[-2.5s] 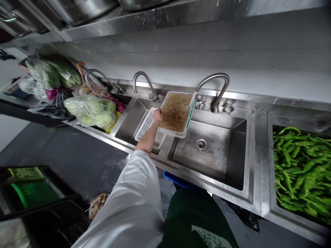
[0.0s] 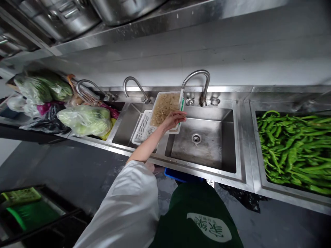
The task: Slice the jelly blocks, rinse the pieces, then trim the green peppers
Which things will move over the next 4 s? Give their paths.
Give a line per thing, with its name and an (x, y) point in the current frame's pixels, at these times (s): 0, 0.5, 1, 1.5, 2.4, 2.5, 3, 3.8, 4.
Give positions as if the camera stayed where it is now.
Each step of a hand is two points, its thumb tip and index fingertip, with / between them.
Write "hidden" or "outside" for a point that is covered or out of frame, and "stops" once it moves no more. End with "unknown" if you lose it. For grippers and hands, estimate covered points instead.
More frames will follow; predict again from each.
left hand: (184, 116)/(186, 114) (195, 119)/(191, 119) (200, 125)/(201, 128) (223, 161)/(233, 139) (223, 167)/(237, 142) (224, 167)/(237, 143) (223, 168)/(232, 144) (226, 165)/(233, 141) (226, 165)/(233, 142)

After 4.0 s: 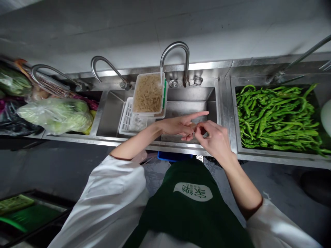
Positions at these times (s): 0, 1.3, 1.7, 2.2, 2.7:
left hand: (200, 134)/(209, 114) (195, 132)/(205, 115) (193, 124)/(202, 121) (185, 110)/(186, 113) (149, 96)/(152, 94)
right hand: (198, 128)/(196, 131) (196, 128)/(194, 129) (197, 124)/(196, 125) (210, 131)/(210, 131) (210, 143)/(210, 143)

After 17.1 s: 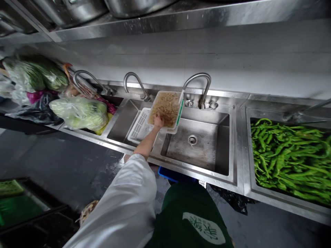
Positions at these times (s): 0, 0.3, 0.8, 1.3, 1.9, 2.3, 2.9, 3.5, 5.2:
left hand: (163, 118)/(163, 116) (170, 119)/(170, 115) (169, 114)/(168, 116) unknown

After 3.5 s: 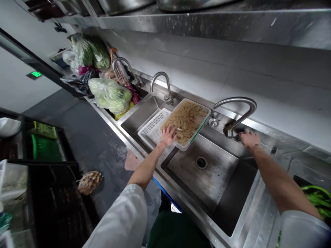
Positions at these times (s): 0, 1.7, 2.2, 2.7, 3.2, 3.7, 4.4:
left hand: (177, 135)/(175, 127) (166, 122)/(169, 121) (166, 122)/(170, 121) (166, 123)/(169, 122) (174, 111)/(170, 115) (175, 112)/(169, 115) (171, 113)/(164, 115)
right hand: (242, 136)/(239, 136) (192, 135)/(196, 135) (192, 135)/(196, 134) (190, 135)/(196, 135) (196, 125)/(197, 127) unknown

